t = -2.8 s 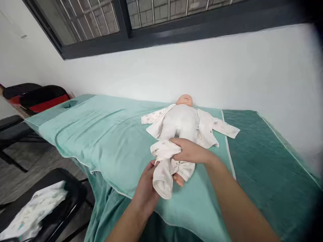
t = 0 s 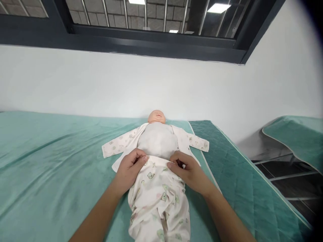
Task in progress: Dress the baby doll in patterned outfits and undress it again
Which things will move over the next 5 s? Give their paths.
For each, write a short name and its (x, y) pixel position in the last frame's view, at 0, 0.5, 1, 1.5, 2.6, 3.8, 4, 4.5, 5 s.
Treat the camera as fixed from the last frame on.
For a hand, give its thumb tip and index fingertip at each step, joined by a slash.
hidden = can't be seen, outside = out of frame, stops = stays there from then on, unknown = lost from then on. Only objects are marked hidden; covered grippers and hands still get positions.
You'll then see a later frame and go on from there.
white patterned baby pants: (159, 198) (160, 199) (159, 196) (160, 196) (158, 195) stops
left hand: (147, 157)/(144, 163) (150, 159)/(146, 165) (148, 156)/(143, 162) (145, 158)/(141, 165) (139, 149)/(138, 156) (140, 153)/(142, 148) (139, 151)/(141, 150) (144, 152)/(141, 156) (143, 155)/(139, 157)

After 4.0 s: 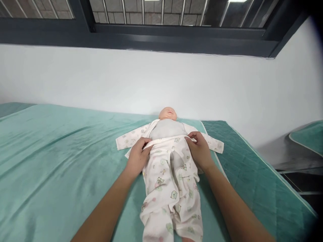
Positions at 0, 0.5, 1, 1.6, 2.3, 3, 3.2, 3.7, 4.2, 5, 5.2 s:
white patterned baby pants: (171, 185) (171, 186) (170, 187) (170, 186) (171, 185) (168, 185) (169, 185) (171, 189) (170, 188) (170, 191) (170, 192)
left hand: (151, 145)/(153, 144) (156, 146)/(153, 150) (154, 149)/(151, 151) (148, 142)/(146, 145) (154, 145)/(155, 138) (151, 143)/(152, 138) (151, 147)/(153, 142) (156, 169)/(160, 165) (157, 172)/(158, 169) (146, 176)/(150, 172) (145, 175)/(148, 172)
right hand: (186, 137)/(188, 138) (185, 141)/(190, 148) (185, 151)/(188, 146) (186, 147)/(190, 149) (183, 147)/(187, 141) (185, 143)/(184, 142) (185, 143)/(185, 142) (189, 156)/(190, 162) (189, 173)/(181, 170) (193, 177)/(193, 183) (192, 176)/(194, 184)

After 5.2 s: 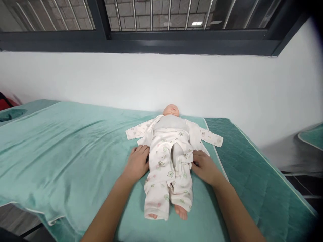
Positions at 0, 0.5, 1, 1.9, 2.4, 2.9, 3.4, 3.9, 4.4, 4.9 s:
white patterned baby pants: (170, 171) (169, 171) (169, 167) (167, 157) (168, 157) (168, 158) (170, 161) stops
left hand: (150, 158)/(152, 156) (148, 155)/(147, 158) (156, 127)/(156, 128) (161, 120)/(158, 123) (160, 122)/(156, 126) (158, 123)/(155, 128) (156, 124)/(155, 126) (157, 127)/(156, 131) stops
right hand: (190, 161)/(191, 167) (191, 157)/(194, 164) (185, 132)/(184, 132) (174, 120)/(177, 125) (185, 119)/(186, 122) (185, 122)/(188, 123) (183, 128)/(185, 129) (184, 131)/(184, 133) (184, 128)/(184, 130) (188, 136)/(186, 136)

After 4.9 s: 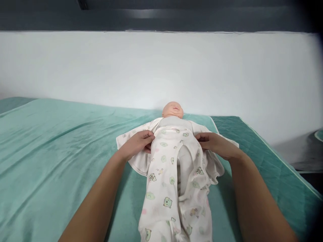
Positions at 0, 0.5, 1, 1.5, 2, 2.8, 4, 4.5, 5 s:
left hand: (156, 137)/(154, 141) (154, 146)/(154, 143) (157, 144)/(153, 143) (153, 140)/(154, 139) (156, 143)/(157, 137) (156, 141)/(154, 142) (161, 144)/(165, 134) (162, 140)/(165, 137) (157, 135)/(159, 131)
right hand: (197, 146)/(194, 145) (196, 150)/(195, 148) (195, 151)/(196, 150) (192, 144)/(187, 139) (190, 145)/(184, 139) (190, 146)/(184, 140) (190, 142)/(184, 136) (189, 144)/(184, 135) (194, 138)/(190, 134)

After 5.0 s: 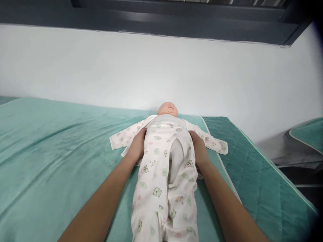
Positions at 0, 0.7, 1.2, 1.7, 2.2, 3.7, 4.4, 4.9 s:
white patterned baby pants: (166, 179) (165, 183) (165, 180) (166, 171) (167, 169) (164, 201) (168, 222) (166, 197)
left hand: (151, 135)/(153, 131) (155, 127)/(156, 127) (165, 129)/(162, 126) (163, 121)/(159, 122) (160, 118)/(158, 118) (130, 159)/(137, 154) stops
right hand: (186, 137)/(183, 133) (182, 133)/(181, 132) (179, 132)/(176, 128) (177, 123)/(177, 126) (175, 120)/(176, 122) outside outside outside

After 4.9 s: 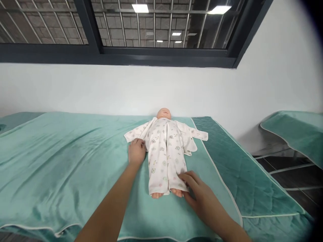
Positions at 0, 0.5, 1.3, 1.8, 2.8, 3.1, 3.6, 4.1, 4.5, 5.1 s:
left hand: (141, 145)/(145, 143) (142, 144)/(145, 143) (143, 144)/(145, 144) (151, 148)/(153, 145) (156, 153)/(158, 149) (155, 152)/(156, 151) (154, 151)/(155, 153) (148, 159)/(148, 161) (139, 146)/(136, 146) (136, 145)/(135, 148)
right hand: (181, 189)/(177, 181) (179, 193)/(176, 197) (166, 199)/(163, 201) (185, 148)/(181, 146) (177, 155)/(174, 154) (178, 153)/(175, 154) (177, 155)/(175, 154) (179, 154)/(178, 158) (193, 149)/(191, 148) (200, 142)/(197, 140)

